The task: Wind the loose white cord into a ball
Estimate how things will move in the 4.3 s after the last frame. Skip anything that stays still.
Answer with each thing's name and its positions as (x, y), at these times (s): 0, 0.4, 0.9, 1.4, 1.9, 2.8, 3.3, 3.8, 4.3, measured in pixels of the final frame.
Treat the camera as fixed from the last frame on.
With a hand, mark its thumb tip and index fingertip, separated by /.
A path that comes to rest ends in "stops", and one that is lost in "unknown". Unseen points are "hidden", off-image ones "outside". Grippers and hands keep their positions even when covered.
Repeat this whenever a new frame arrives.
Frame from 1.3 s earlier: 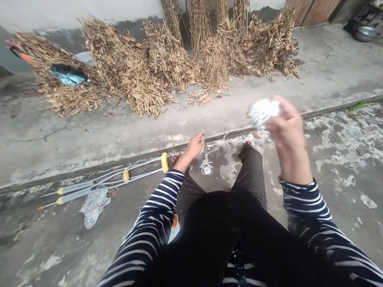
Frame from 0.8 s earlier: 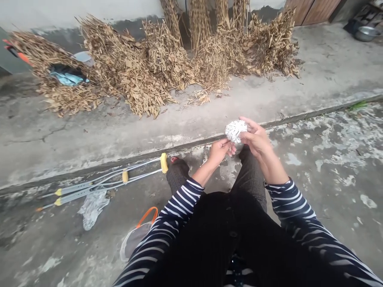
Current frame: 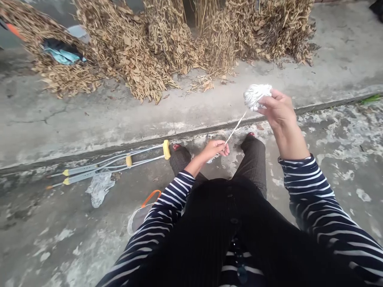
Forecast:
ball of white cord: (257, 96) (286, 77) (327, 57) (261, 95) (245, 108) (236, 127) (243, 120) (237, 148) (244, 115)
left hand: (228, 145)/(227, 149) (207, 144)/(206, 148) (195, 106)/(196, 109) (220, 130)/(221, 122) (237, 143)/(236, 148) (231, 133)/(230, 138) (229, 141)/(228, 147) (227, 139)/(225, 144) (225, 137)/(225, 143)
right hand: (255, 99)/(259, 92) (284, 84)/(288, 73) (324, 72)/(331, 54) (261, 100)/(264, 85) (241, 112)/(247, 103) (237, 133)/(236, 118) (242, 128)/(243, 115) (242, 149)/(232, 142) (249, 122)/(241, 114)

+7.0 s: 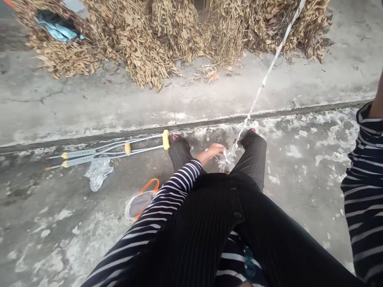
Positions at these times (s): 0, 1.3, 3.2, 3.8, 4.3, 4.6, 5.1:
ball of white cord: hidden outside hidden hidden hidden (252, 52) (272, 91)
left hand: (226, 149)/(225, 150) (253, 22)/(260, 28) (213, 132)/(213, 136) (221, 101)/(221, 107) (210, 129)/(212, 123) (246, 109)/(244, 101) (213, 150)/(211, 155)

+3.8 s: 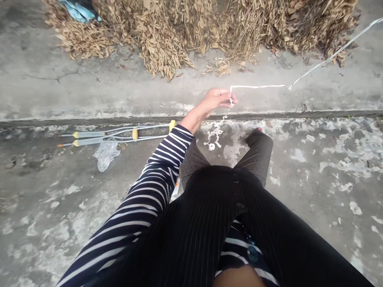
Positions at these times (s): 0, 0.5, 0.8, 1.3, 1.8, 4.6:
ball of white cord: hidden hidden (278, 44) (289, 89) (264, 115) hidden
left hand: (235, 94)/(234, 101) (219, 122)/(221, 117) (260, 105)/(258, 96) (220, 143)/(218, 148) (255, 122)/(258, 111) (262, 101)/(261, 104)

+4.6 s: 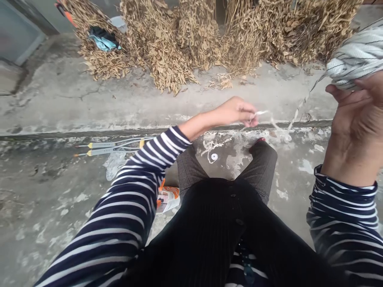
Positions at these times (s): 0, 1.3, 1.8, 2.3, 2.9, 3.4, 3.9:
ball of white cord: hidden (336, 26) outside outside (314, 57) (348, 60) (258, 118)
left hand: (255, 116)/(255, 119) (203, 89)/(204, 90) (231, 123)/(231, 125) (234, 117)/(237, 115) (238, 143)/(234, 150) (212, 125)/(212, 122) (252, 131)/(251, 136)

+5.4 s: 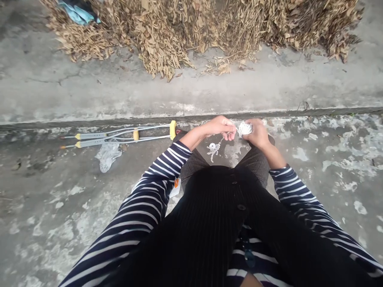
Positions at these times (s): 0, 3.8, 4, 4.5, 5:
ball of white cord: (244, 129) (340, 9) (297, 36) (263, 116) (250, 132)
left hand: (239, 132)/(234, 138) (228, 97)/(231, 92) (261, 65)/(268, 64) (233, 99)/(236, 106) (234, 64)/(238, 72)
right hand: (245, 137)/(244, 124) (332, 34)/(329, 1) (301, 54)/(288, 26) (270, 122)/(263, 109) (257, 135)/(246, 120)

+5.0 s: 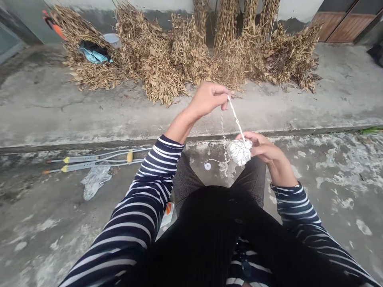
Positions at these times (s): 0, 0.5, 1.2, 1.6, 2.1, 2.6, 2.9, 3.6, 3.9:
ball of white cord: (240, 151) (244, 140) (255, 126) (253, 125) (261, 115) (294, 98) (313, 76) (240, 158) (240, 127)
left hand: (223, 98)/(227, 104) (209, 131)/(210, 134) (242, 137)/(242, 125) (245, 136)/(246, 139) (238, 144)/(237, 148) (216, 149)/(213, 156) (215, 143)/(213, 151) (209, 131)/(210, 134) (228, 148)/(225, 154)
right hand: (246, 155)/(237, 141) (244, 142)/(249, 136) (258, 130)/(258, 123) (254, 129)/(253, 124) (262, 118)/(259, 114) (295, 99)/(298, 97) (304, 86)/(316, 73) (245, 163)/(235, 146) (235, 134)/(240, 121)

